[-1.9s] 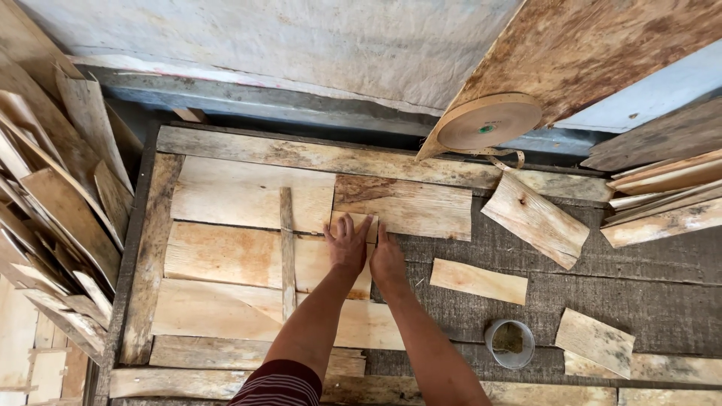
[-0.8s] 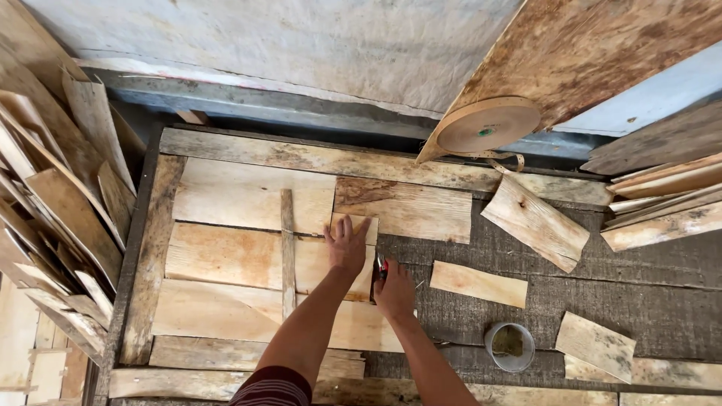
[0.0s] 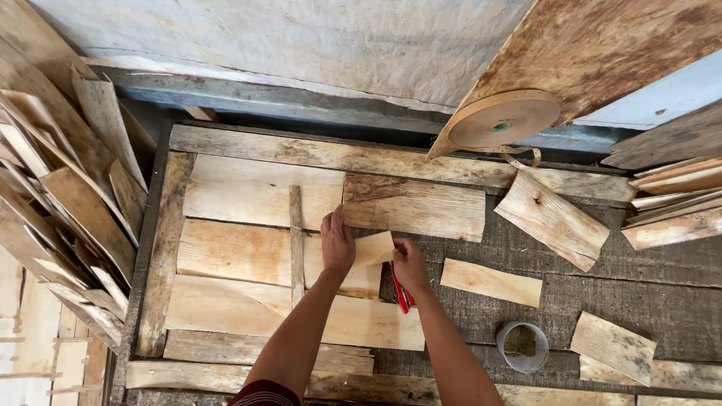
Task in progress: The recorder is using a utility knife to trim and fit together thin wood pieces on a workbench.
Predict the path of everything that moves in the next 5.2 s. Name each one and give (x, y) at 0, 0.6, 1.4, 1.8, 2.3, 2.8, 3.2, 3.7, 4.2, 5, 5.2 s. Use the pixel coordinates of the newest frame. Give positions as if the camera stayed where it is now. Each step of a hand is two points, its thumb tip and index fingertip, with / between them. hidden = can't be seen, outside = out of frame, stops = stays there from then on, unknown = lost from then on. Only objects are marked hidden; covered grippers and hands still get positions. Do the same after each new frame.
small brownish veneer offcut: hidden hidden hidden hidden hidden (374, 223) (382, 224) (364, 238) (372, 261) (372, 268) (372, 268)
left hand: (345, 222)/(340, 204) (354, 225)/(340, 216) (354, 227)/(342, 229) (351, 223)/(342, 228) (354, 227)/(334, 219) (363, 223)/(353, 224) (374, 223)/(371, 225) (350, 232)/(348, 229) (379, 238)/(378, 229) (379, 232)/(393, 217) (383, 228)/(390, 221)
right hand: (394, 249)/(392, 242) (394, 235)/(396, 215) (397, 232)/(401, 210) (398, 231)/(402, 210) (403, 231)/(408, 209) (403, 233)/(406, 212) (403, 234)/(406, 212) (403, 238)/(404, 213) (404, 244)/(410, 224) (415, 227)/(424, 205) (416, 229)/(423, 206)

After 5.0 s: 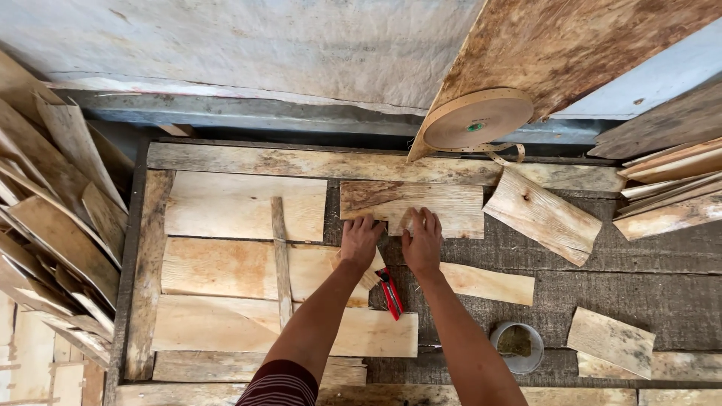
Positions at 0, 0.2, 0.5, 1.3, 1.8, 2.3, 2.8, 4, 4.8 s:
red utility knife: (389, 293) (389, 293) (389, 293) (389, 293) (389, 293) (389, 293) (389, 293) (385, 286) (402, 257)
small brownish veneer offcut: (363, 274) (363, 274) (363, 274) (350, 276) (358, 322) (353, 357) (356, 373) hidden hidden
left hand: (370, 237)/(383, 222) (374, 234)/(380, 226) (363, 235)/(367, 229) (346, 296)/(344, 291) (351, 326)/(337, 326) (352, 341)/(344, 348) (355, 365)/(348, 364) (331, 325)/(329, 318) (302, 279)/(296, 260)
right hand: (405, 231)/(413, 208) (406, 232)/(412, 209) (408, 231)/(412, 210) (356, 297)/(361, 276) (363, 321)/(364, 320) (367, 354)/(369, 349) (359, 396)/(362, 386) (384, 299)/(393, 278) (393, 264)/(407, 259)

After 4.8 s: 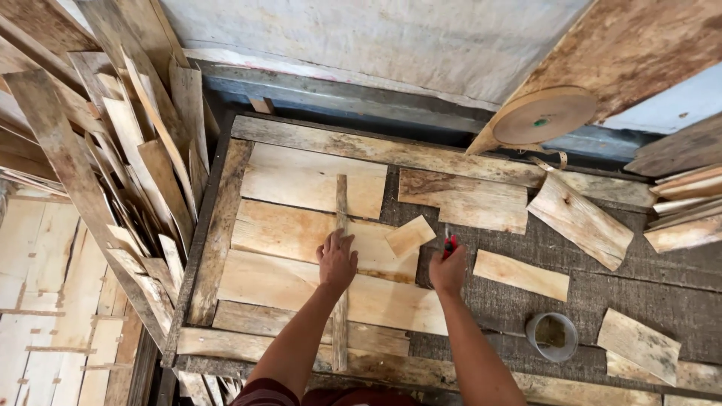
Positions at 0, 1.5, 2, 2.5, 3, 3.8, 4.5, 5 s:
red utility knife: (449, 245) (407, 268) (430, 234) (426, 238) (440, 239) (436, 236) (447, 232) (485, 235)
small pale rectangular veneer patch: (410, 237) (410, 237) (405, 236) (404, 236) (409, 222) (406, 221) (405, 218) (412, 216)
left hand: (355, 254)/(352, 236) (387, 272)/(384, 269) (393, 266)/(389, 259) (391, 248)/(391, 235) (377, 238)/(375, 217) (378, 228)/(380, 209) (383, 224)/(378, 206) (409, 217)/(403, 199)
right hand: (440, 250)/(453, 248) (396, 266)/(394, 269) (425, 234)/(435, 232) (422, 237)/(428, 239) (429, 233)/(431, 232) (425, 230)/(427, 230) (440, 225)/(443, 222) (482, 228)/(497, 222)

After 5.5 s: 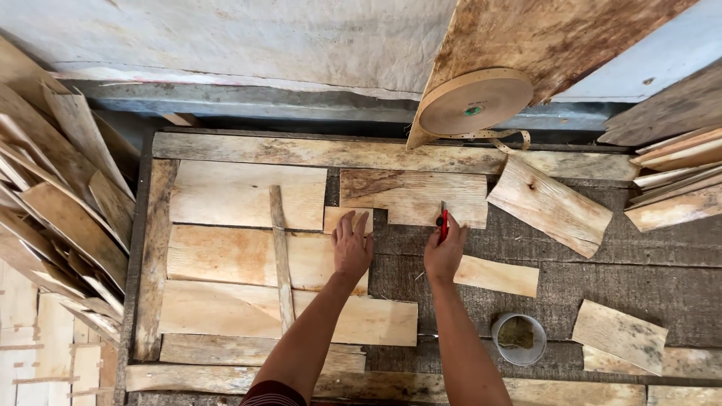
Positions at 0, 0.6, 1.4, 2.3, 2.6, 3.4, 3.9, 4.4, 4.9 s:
red utility knife: (442, 223) (435, 226) (428, 228) (408, 224) (390, 218) stops
left hand: (370, 236)/(365, 212) (372, 236)/(362, 207) (372, 237)/(359, 208) (371, 238)/(358, 207) (372, 240)/(359, 210) (370, 238)/(359, 208) (363, 238)/(346, 207) (351, 238)/(324, 210) (348, 239)/(335, 214)
right hand: (438, 231)/(450, 215) (431, 233)/(442, 215) (424, 234)/(435, 217) (407, 232)/(415, 215) (388, 224)/(393, 209) (383, 225)/(389, 212) (371, 228)/(387, 214) (370, 228)/(388, 213) (380, 227)/(392, 225)

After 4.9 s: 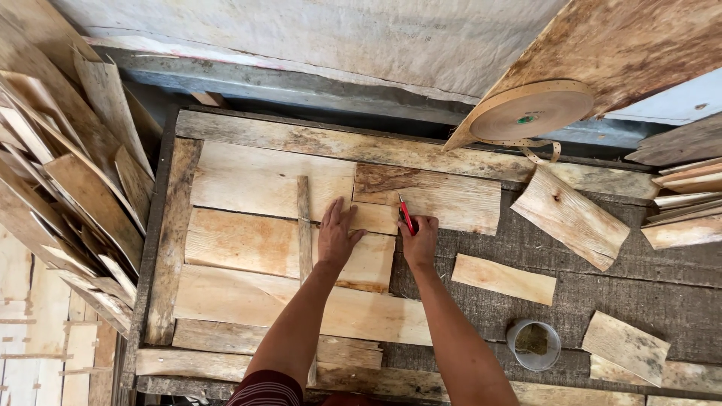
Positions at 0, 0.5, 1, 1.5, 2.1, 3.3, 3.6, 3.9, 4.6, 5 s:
red utility knife: (406, 218) (401, 221) (399, 222) (409, 220) (476, 208) (471, 215) (447, 211) (410, 216) (403, 219) (403, 218)
left hand: (365, 232)/(354, 206) (363, 230)/(354, 205) (365, 229)/(360, 191) (364, 229)/(359, 194) (364, 229)/(359, 193) (362, 227)/(364, 194) stops
right hand: (399, 222)/(410, 221) (394, 226)/(404, 226) (393, 228)/(402, 227) (401, 221)/(411, 219) (468, 213)/(478, 212) (464, 220)/(475, 205) (451, 217)/(455, 201) (409, 222)/(413, 202) (401, 226)/(403, 205) (403, 226)/(404, 205)

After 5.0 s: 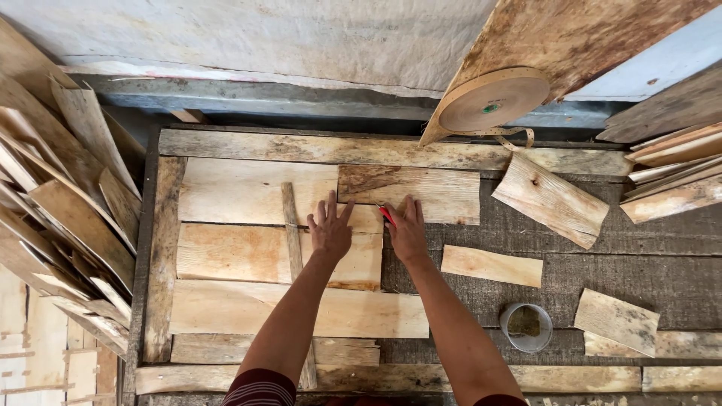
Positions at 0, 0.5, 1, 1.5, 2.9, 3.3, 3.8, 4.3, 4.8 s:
red utility knife: (387, 215) (425, 225) (440, 268) (433, 290) (439, 291) (460, 260) (490, 256) (520, 267) (520, 267)
narrow pale veneer strip: (492, 266) (492, 266) (492, 266) (492, 266) (492, 266) (500, 274) (525, 283) (538, 292) (538, 292)
wide veneer piece with a dark knot: (551, 200) (551, 200) (551, 200) (551, 200) (551, 200) (551, 200) (551, 200) (547, 202) (532, 196)
left hand: (350, 230)/(351, 198) (354, 230)/(349, 207) (383, 286)/(380, 264) (384, 305)/(379, 279) (411, 305)/(403, 285) (433, 283)/(430, 266) (474, 277)/(472, 265) (496, 269)/(492, 253) (502, 263)/(502, 246)
right hand: (388, 223)/(387, 203) (420, 232)/(425, 214) (441, 278)/(449, 257) (440, 308)/(443, 291) (448, 308)/(449, 288) (467, 282)/(471, 256) (494, 282)/(504, 259) (579, 240)/(598, 237) (582, 228)/(598, 228)

